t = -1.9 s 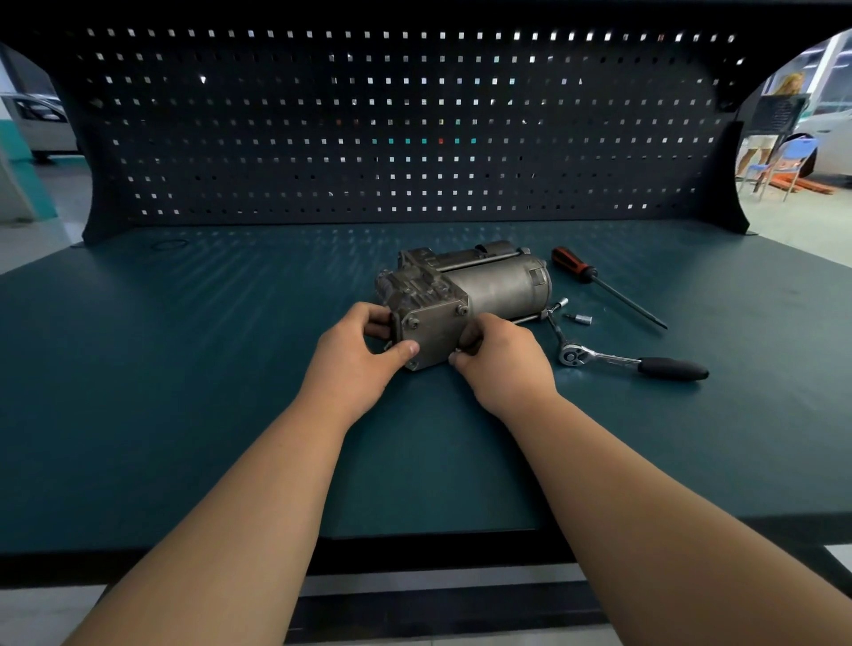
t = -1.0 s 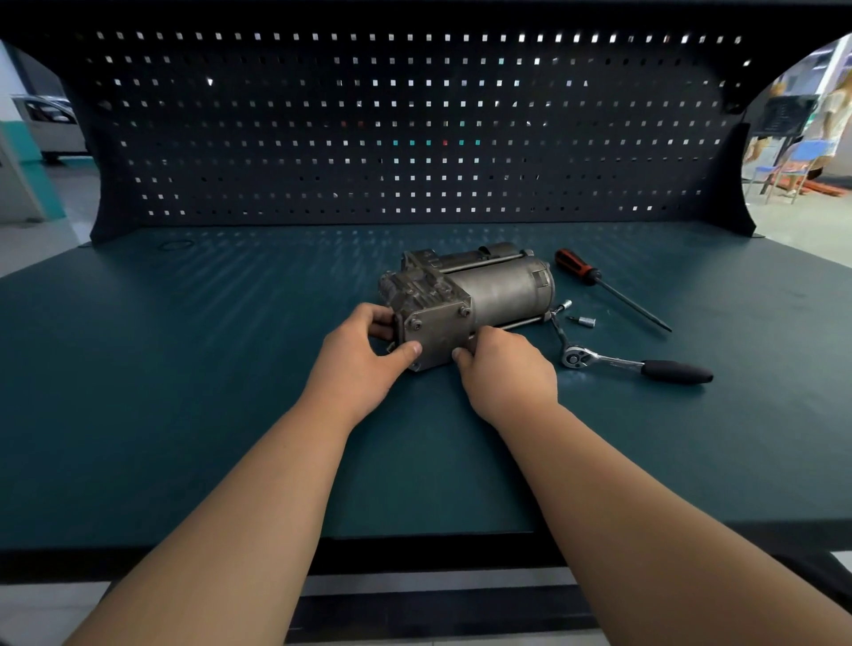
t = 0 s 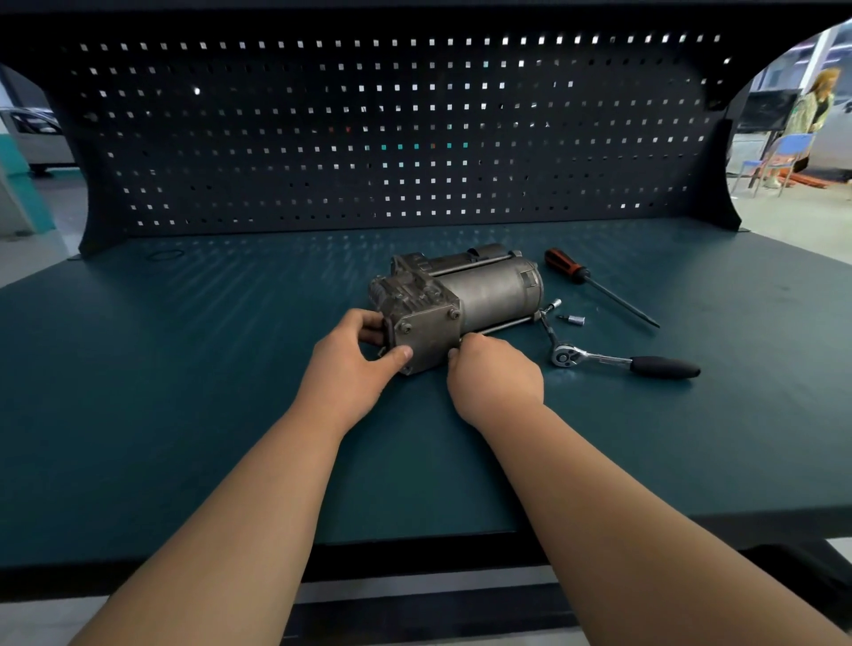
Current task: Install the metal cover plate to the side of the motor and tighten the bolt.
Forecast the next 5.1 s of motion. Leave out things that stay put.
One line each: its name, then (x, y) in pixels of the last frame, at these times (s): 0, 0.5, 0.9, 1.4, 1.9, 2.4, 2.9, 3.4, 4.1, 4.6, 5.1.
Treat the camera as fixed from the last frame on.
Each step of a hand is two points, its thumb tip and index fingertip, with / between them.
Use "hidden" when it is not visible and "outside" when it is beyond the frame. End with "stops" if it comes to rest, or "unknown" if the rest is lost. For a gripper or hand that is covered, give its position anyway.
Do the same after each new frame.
right hand: (461, 352)/(462, 363) (513, 344)/(506, 323) (437, 355)/(437, 368) (419, 373)/(414, 368) (405, 373)/(397, 371) (406, 367)/(410, 364) (407, 368)/(407, 369) (408, 361)/(410, 362) (408, 358)/(419, 363) (403, 361)/(417, 358) (400, 358)/(412, 351)

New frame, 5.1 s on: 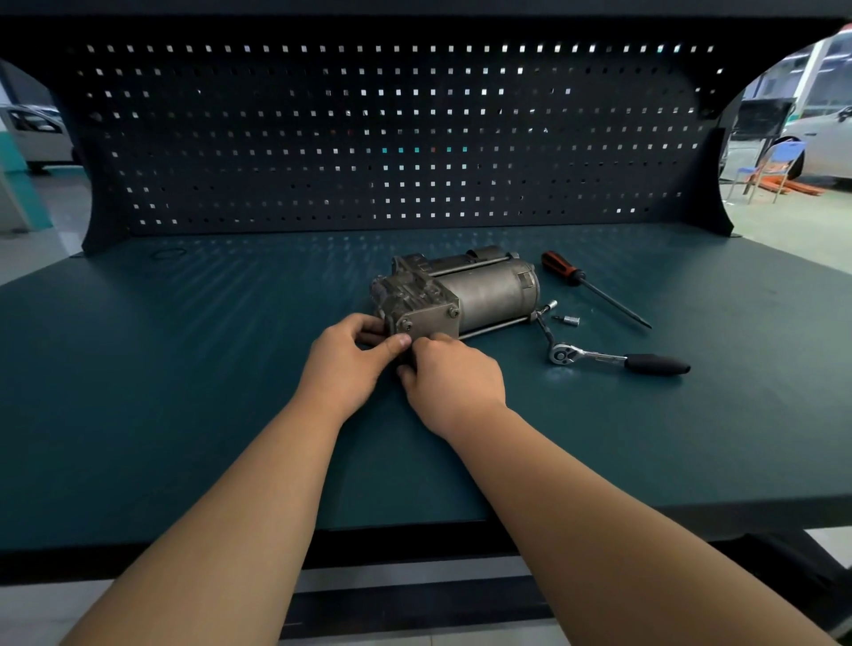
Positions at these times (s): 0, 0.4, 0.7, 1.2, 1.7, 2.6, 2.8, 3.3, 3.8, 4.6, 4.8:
grey metal motor with cover plate: (453, 298) (454, 298) (433, 298) (362, 290) stops
black-handled ratchet wrench with extension: (598, 357) (598, 357) (598, 357) (598, 357) (567, 295) (553, 276) (562, 303) (564, 314) (570, 313) (556, 284) (561, 290)
left hand: (410, 334)/(391, 329) (408, 336)/(392, 328) (424, 347)/(398, 341) (417, 327)/(383, 335) (480, 295)/(485, 362) (463, 294)/(492, 314) (472, 307)/(499, 318) (470, 308)/(498, 315) (474, 300)/(501, 311) (462, 307)/(487, 316) (461, 310)/(486, 321)
right hand: (401, 355)/(412, 349) (416, 341)/(426, 352) (480, 266)/(474, 286) (515, 319)/(542, 319) (505, 319)/(497, 317) (521, 293)/(530, 303) (522, 316)/(517, 316) (524, 319)/(507, 314) (529, 313)/(509, 311) (510, 277)/(504, 319) (513, 292)/(507, 329)

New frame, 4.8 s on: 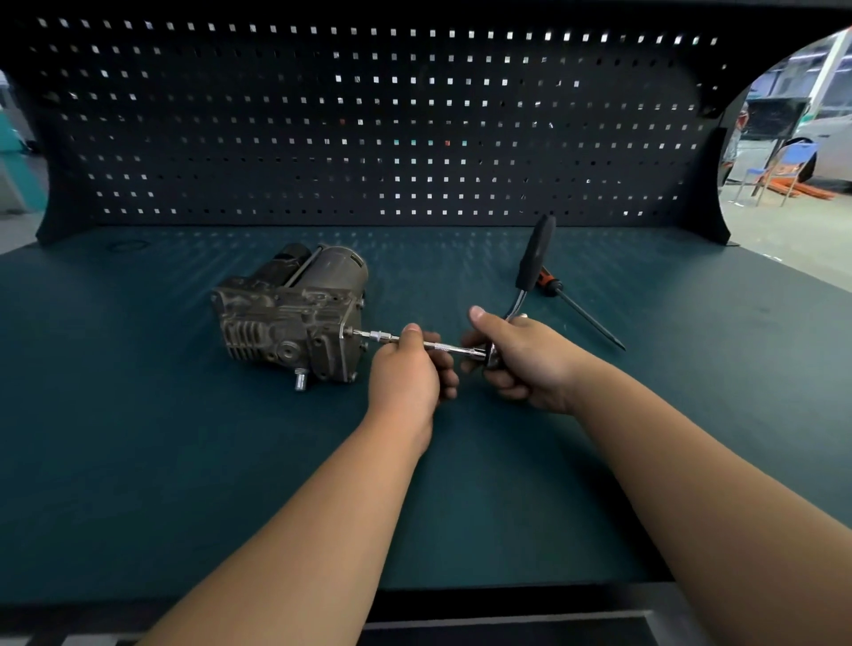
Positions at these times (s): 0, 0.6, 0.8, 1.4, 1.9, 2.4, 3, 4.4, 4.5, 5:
black-handled ratchet wrench with extension: (513, 313) (488, 343) (486, 335) (498, 345) (503, 332) (495, 312) (522, 316) (522, 318) (523, 314) (511, 299)
left hand: (410, 327)/(436, 340) (405, 323)/(433, 334) (401, 326)/(429, 337) (393, 325)/(420, 336) (356, 352)/(355, 317) (381, 326)/(383, 317) (394, 319)/(386, 295) (397, 317)/(394, 315) stops
right hand: (467, 309)/(461, 349) (475, 321)/(469, 358) (472, 331)/(470, 354) (471, 365)/(460, 338) (473, 353)/(466, 344) (490, 298)/(481, 330) (499, 328)/(495, 300) (498, 329)/(495, 309) (499, 325)/(497, 305) (506, 299)/(495, 322)

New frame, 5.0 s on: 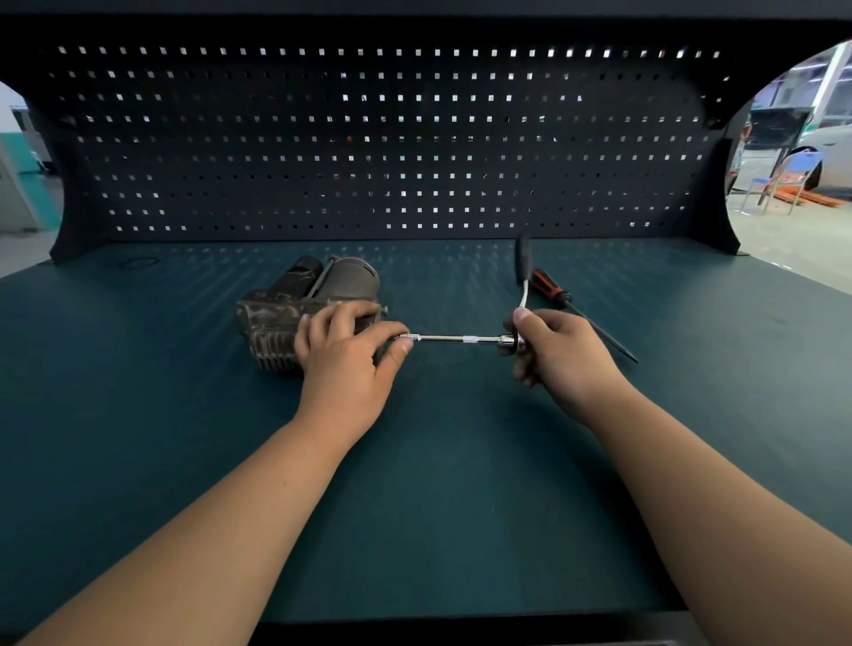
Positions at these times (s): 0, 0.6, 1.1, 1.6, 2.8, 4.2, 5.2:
right hand: (516, 313)/(505, 336) (490, 314)/(503, 310) (481, 295)/(481, 325) (479, 294)/(488, 326) (479, 300)/(469, 325) (497, 297)/(477, 327) (497, 302)/(483, 315)

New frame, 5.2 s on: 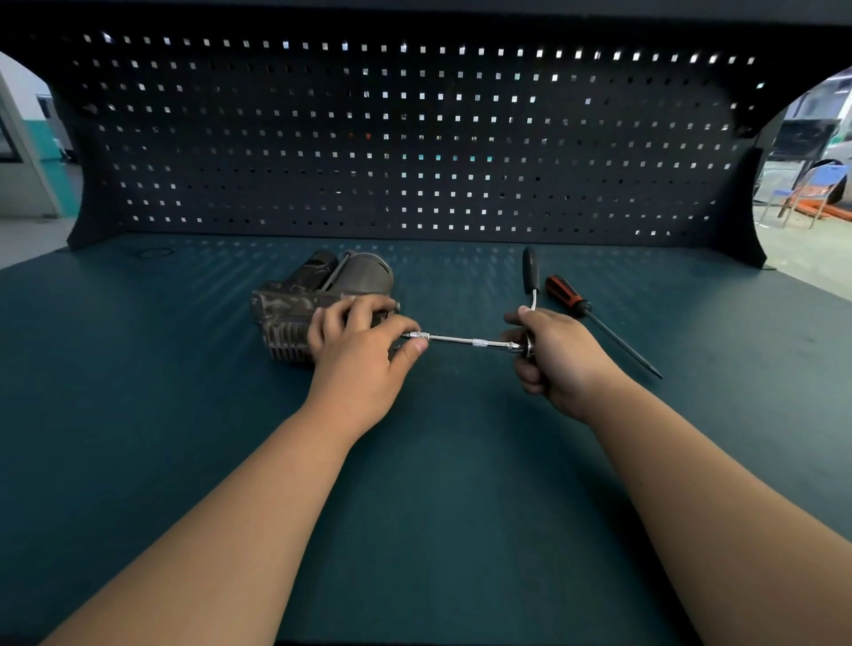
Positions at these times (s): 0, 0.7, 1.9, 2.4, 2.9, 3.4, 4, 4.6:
black-handled ratchet wrench with extension: (531, 320) (547, 330) (542, 328) (538, 306) (527, 336) (538, 323) (526, 339) (527, 315)
left hand: (422, 335)/(416, 327) (419, 335)/(412, 329) (415, 332)/(408, 328) (397, 334)/(403, 318) (404, 332)/(402, 324) (405, 329)/(403, 326) (408, 333)/(400, 314) (420, 337)/(417, 328)
right hand: (517, 309)/(502, 322) (526, 345)/(515, 333) (516, 346)/(508, 329) (517, 319)/(510, 327) (514, 314)/(513, 345) (518, 339)/(512, 323) (521, 307)/(519, 350) (516, 322)/(504, 329)

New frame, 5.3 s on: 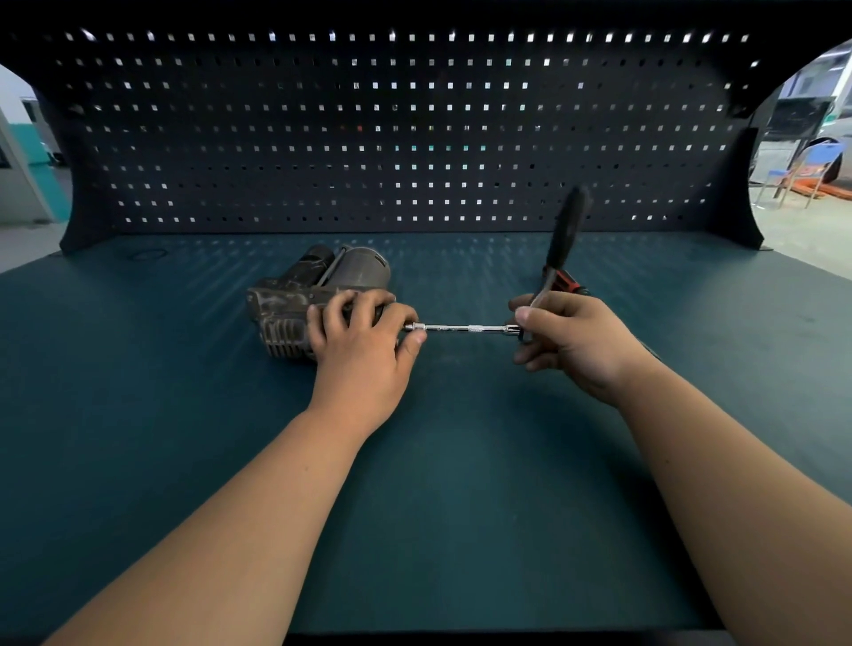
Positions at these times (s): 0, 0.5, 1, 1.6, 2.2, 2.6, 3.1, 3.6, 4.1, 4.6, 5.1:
black-handled ratchet wrench with extension: (539, 297) (528, 319) (533, 300) (529, 313) (529, 301) (533, 315) (522, 327) (528, 300) (531, 312) (523, 310) (530, 313)
right hand: (514, 311)/(514, 322) (519, 293)/(518, 335) (513, 320)/(504, 306) (517, 298)/(495, 334) (508, 315)/(493, 312) (506, 333)/(496, 310) (510, 304)/(506, 342) (509, 315)/(500, 307) (508, 333)/(498, 321) (507, 310)/(502, 334) (506, 333)/(503, 317)

